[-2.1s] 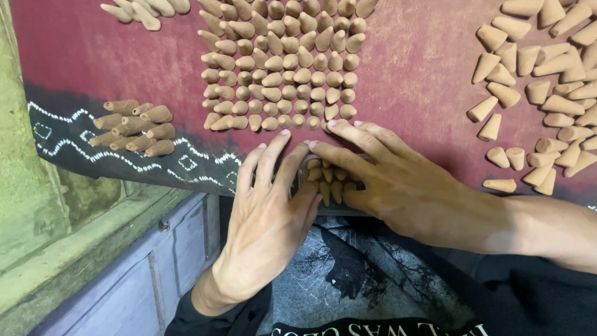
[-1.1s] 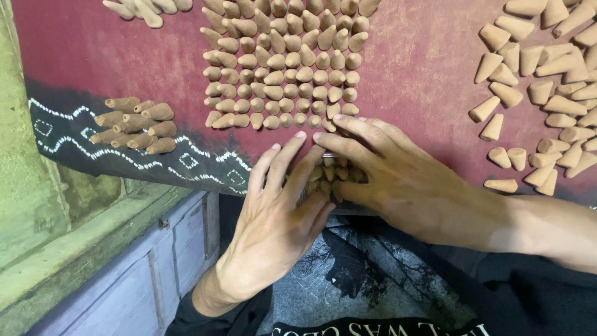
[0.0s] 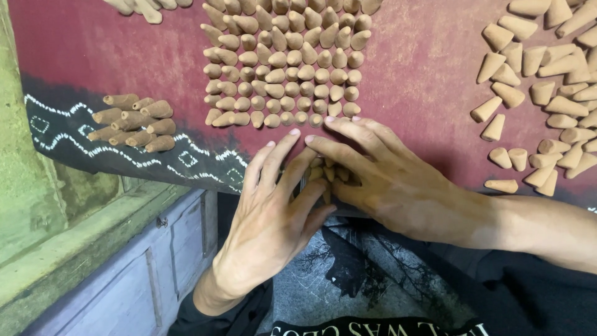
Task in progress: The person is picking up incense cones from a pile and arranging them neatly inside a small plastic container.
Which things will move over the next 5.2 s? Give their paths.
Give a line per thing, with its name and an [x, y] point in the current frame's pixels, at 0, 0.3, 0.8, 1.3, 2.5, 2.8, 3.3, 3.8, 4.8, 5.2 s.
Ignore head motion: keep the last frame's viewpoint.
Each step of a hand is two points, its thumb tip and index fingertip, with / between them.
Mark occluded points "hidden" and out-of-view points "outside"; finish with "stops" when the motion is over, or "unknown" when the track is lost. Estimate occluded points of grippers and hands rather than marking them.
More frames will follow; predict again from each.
small clear plastic container: [336, 184] [336, 184] [336, 184] [337, 186] [350, 188] [351, 187] [349, 193] stops
left hand: [334, 205]/[322, 186] [329, 211]/[317, 185] [320, 211]/[308, 190] [319, 215]/[307, 183] [312, 224]/[308, 162] [280, 217]/[271, 157] [150, 163]/[136, 131] [142, 68]/[91, 18] [83, 101]/[94, 86] [200, 204]/[184, 185]
right hand: [340, 204]/[326, 183] [337, 205]/[312, 182] [344, 195]/[309, 198] [322, 216]/[300, 188] [346, 246]/[336, 171] [343, 230]/[346, 168] [231, 126]/[215, 92] outside [151, 117]/[125, 82] [219, 203]/[192, 181]

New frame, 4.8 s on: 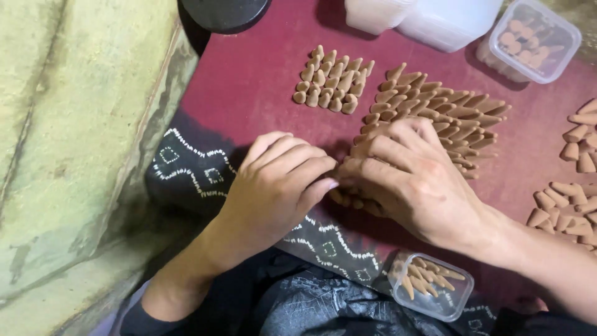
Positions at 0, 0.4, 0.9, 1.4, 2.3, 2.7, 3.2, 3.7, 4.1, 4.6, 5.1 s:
small clear plastic container: [430, 286] [430, 286] [430, 286] [430, 280] [413, 267] [410, 267] [417, 273] [414, 272] [412, 273] [412, 273] [421, 276]
pale tan incense cone: hidden hidden hidden [433, 307] [428, 291] [430, 294] [444, 304] hidden hidden hidden hidden
left hand: [336, 178]/[332, 166] [395, 280]/[390, 261] outside/[465, 329] outside/[440, 315] [442, 315]/[419, 303] [433, 311]/[418, 311] [456, 308]/[439, 306] [466, 320]/[463, 319] [455, 303]/[444, 314] [454, 309]/[446, 313] [458, 309]/[456, 293]
right hand: [351, 195]/[348, 167] [407, 282]/[391, 259] outside/[465, 335] outside/[483, 327] [465, 311]/[453, 311] [454, 302]/[445, 297] [458, 299]/[443, 298] [457, 295]/[437, 288] [457, 296]/[440, 289] [454, 297]/[440, 286] [468, 295]/[457, 282]

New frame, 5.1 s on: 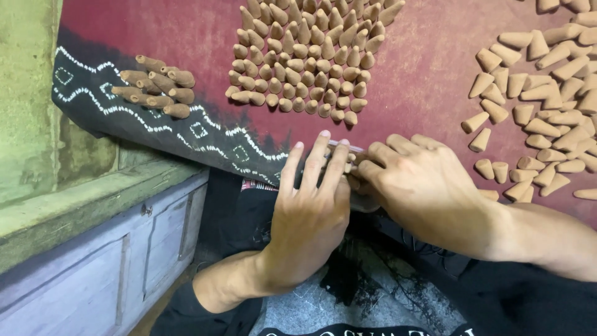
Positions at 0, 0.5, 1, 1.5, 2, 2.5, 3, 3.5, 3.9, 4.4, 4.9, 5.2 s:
left hand: [339, 184]/[346, 172] [356, 206]/[357, 167] [346, 207]/[351, 159] [349, 205]/[345, 161] [348, 207]/[344, 160] [346, 208]/[344, 156] [345, 205]/[343, 151] stops
right hand: [375, 179]/[368, 169] [370, 194]/[384, 179] [368, 187]/[383, 185] [374, 185]/[385, 192] [387, 199]/[373, 199] [371, 190]/[372, 196] [355, 188]/[342, 180] [319, 191]/[326, 196] [312, 195]/[319, 198] [322, 188]/[330, 190] [321, 185]/[332, 185] [320, 184]/[329, 190]

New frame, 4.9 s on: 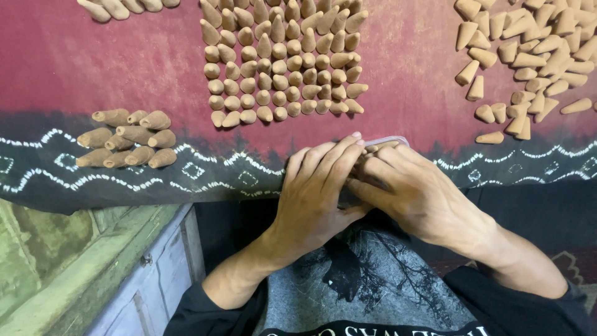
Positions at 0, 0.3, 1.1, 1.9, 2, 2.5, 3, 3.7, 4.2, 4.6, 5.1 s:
left hand: [376, 196]/[362, 146] [375, 196]/[362, 148] [383, 198]/[364, 146] [387, 203]/[367, 148] stops
right hand: [352, 190]/[360, 185] [352, 189]/[359, 191] [389, 195]/[376, 185] [401, 175]/[396, 153] [403, 178]/[394, 148] [400, 177]/[394, 155] [403, 169]/[392, 161] [397, 166]/[394, 167] [396, 175]/[399, 169] [405, 182]/[404, 181] [396, 175]/[392, 174]

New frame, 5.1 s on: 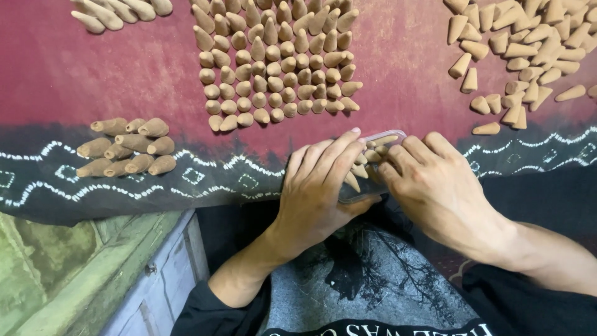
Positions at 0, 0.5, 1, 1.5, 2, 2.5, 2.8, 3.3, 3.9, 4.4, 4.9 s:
small clear plastic container: [372, 165] [375, 166] [373, 165] [375, 165] [374, 165] [374, 166] [374, 166] [375, 166] [377, 158] [373, 156] [380, 147]
left hand: [385, 195]/[362, 144] [384, 193]/[364, 142] [384, 193]/[365, 142] [388, 194]/[365, 141] [388, 195]/[366, 142] [378, 188]/[363, 142] [383, 193]/[365, 142] [376, 186]/[366, 142] [387, 192]/[357, 137] [360, 194]/[330, 151] [358, 181]/[338, 151]
right hand: [392, 169]/[389, 168] [379, 180]/[380, 178] [386, 180]/[373, 179] [392, 173]/[380, 166] [393, 186]/[380, 171] [359, 195]/[357, 191] [354, 193]/[363, 185] [370, 183]/[355, 180] [396, 175]/[409, 147] [379, 194]/[383, 146] [379, 189]/[399, 136]

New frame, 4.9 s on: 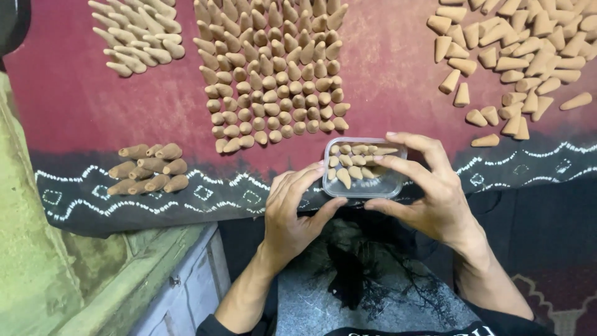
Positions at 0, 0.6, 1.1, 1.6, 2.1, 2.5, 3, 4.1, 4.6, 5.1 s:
small clear plastic container: [364, 168] [372, 168] [371, 166] [373, 166] [376, 166] [377, 165] [374, 165] [430, 123] [438, 92] [433, 88]
left hand: [345, 200]/[324, 173] [354, 197]/[327, 167] [398, 215]/[386, 191] [401, 207]/[389, 174] [399, 202]/[390, 173] [397, 198]/[386, 175] [391, 196]/[387, 176] [423, 138]/[442, 107] [439, 114]/[439, 74] [440, 106]/[430, 68]
right hand: [367, 207]/[380, 157] [401, 189]/[413, 163] [395, 179]/[409, 165] [405, 176]/[410, 166] [407, 185]/[407, 174] [413, 184]/[412, 171] [426, 178]/[429, 163] [487, 113]/[498, 98] [490, 17]/[489, 10] [476, 43]/[458, 30]

